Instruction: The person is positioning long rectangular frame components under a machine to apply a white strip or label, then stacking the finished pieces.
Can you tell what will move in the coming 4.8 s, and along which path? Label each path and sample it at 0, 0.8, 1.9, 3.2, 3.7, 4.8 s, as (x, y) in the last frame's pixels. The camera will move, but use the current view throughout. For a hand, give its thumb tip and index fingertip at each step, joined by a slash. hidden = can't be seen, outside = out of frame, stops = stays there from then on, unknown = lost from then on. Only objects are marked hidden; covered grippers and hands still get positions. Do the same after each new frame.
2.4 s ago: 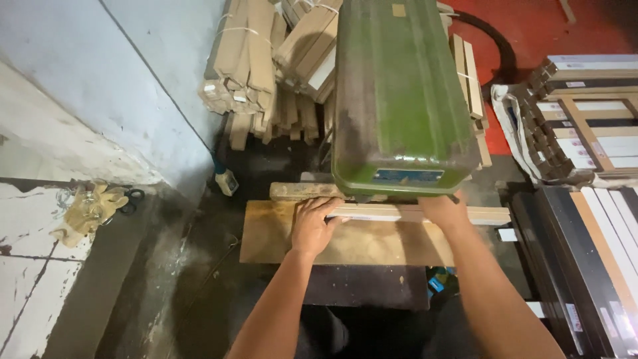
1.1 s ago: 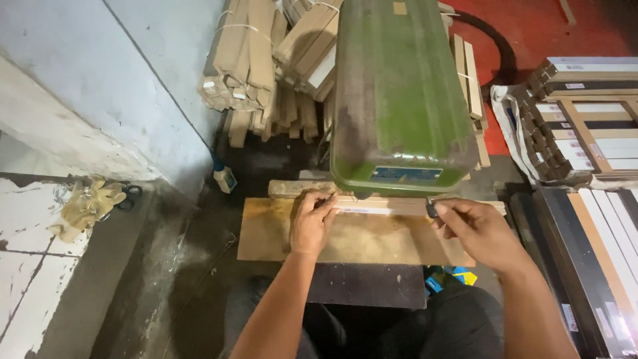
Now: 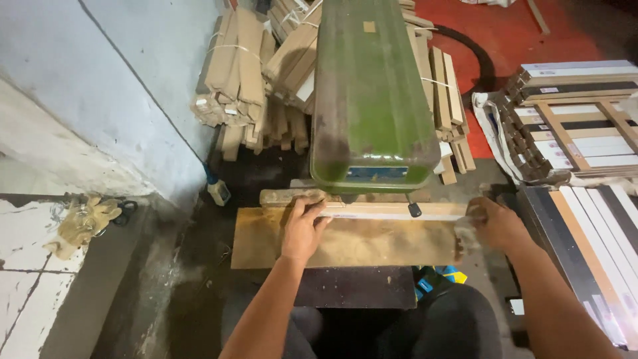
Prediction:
light wooden frame strip pack: (394, 210) (297, 214) (290, 212) (291, 209) (292, 208) (288, 213)
machine lever with black knob: (414, 208) (414, 208) (414, 208) (412, 209) (433, 196) (413, 210)
left hand: (327, 218)/(325, 203) (237, 217)/(243, 199) (334, 221)/(329, 205) (336, 215)/(333, 201) (335, 213)/(332, 202) (290, 222)/(290, 201)
right hand: (476, 221)/(471, 204) (362, 223)/(362, 205) (400, 214)/(398, 212) (416, 209)/(409, 212) (407, 197)/(411, 204) (421, 279)/(409, 271)

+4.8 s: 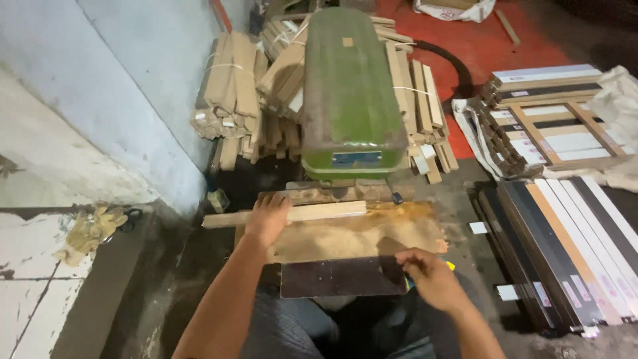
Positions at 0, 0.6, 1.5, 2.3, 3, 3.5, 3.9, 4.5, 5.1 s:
light wooden frame strip pack: (285, 213) (420, 277) outside outside outside outside outside hidden hidden
black frame strip pack with label: (518, 253) (518, 253) (518, 253) (518, 253) (518, 253) (518, 253) (518, 253) (513, 253) (509, 245)
left hand: (287, 222)/(287, 203) (413, 291)/(426, 273) outside outside outside outside (557, 301)/(563, 294) (502, 269)/(504, 267) (523, 265)/(490, 265)
right hand: (409, 266)/(398, 260) (457, 315)/(466, 287) outside outside outside outside outside/(578, 356) (546, 317)/(532, 322) (518, 287)/(512, 291)

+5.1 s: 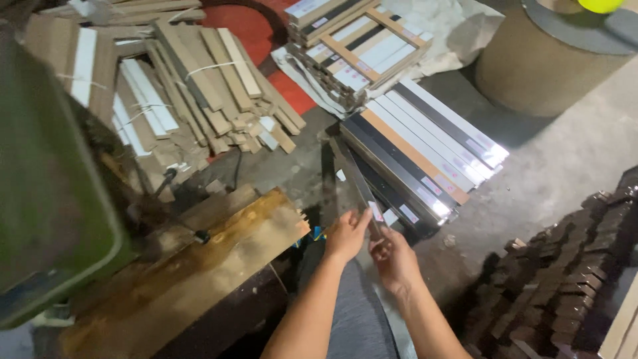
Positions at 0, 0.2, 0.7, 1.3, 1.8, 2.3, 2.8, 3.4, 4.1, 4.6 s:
black frame strip pack with label: (360, 189) (354, 198) (311, 281) (217, 269) (200, 260) (189, 250) (190, 248) (186, 250) stops
left hand: (371, 209)/(356, 215) (355, 226)/(356, 234) (257, 350)/(264, 315) (98, 355)/outside (101, 333)/(98, 330) (89, 325)/(86, 318) (88, 324)/(83, 319) (89, 325)/(80, 320) (85, 324)/(78, 319) (105, 311)/(83, 310)
right hand: (380, 226)/(379, 230) (361, 248)/(367, 249) (365, 212)/(385, 192) (287, 217)/(299, 208) (269, 215)/(277, 209) (267, 204)/(271, 200) (266, 202)/(269, 197) (265, 203)/(267, 199) (267, 202)/(269, 198) (260, 207)/(264, 201)

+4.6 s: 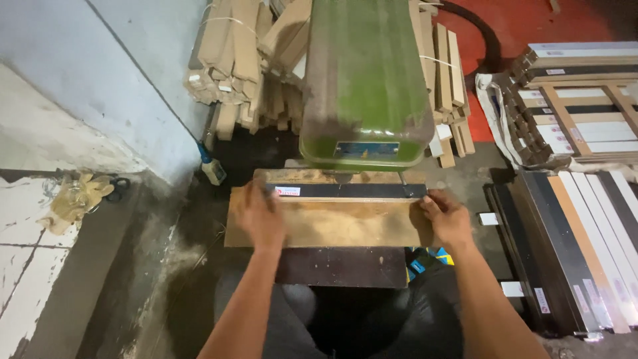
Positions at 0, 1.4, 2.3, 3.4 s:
machine lever with black knob: (408, 189) (408, 189) (423, 177) (436, 155)
left hand: (276, 195)/(263, 184) (324, 200)/(329, 191) stops
right hand: (429, 199)/(431, 196) (431, 100)/(421, 88) (424, 189)/(420, 174) (410, 141)/(404, 141)

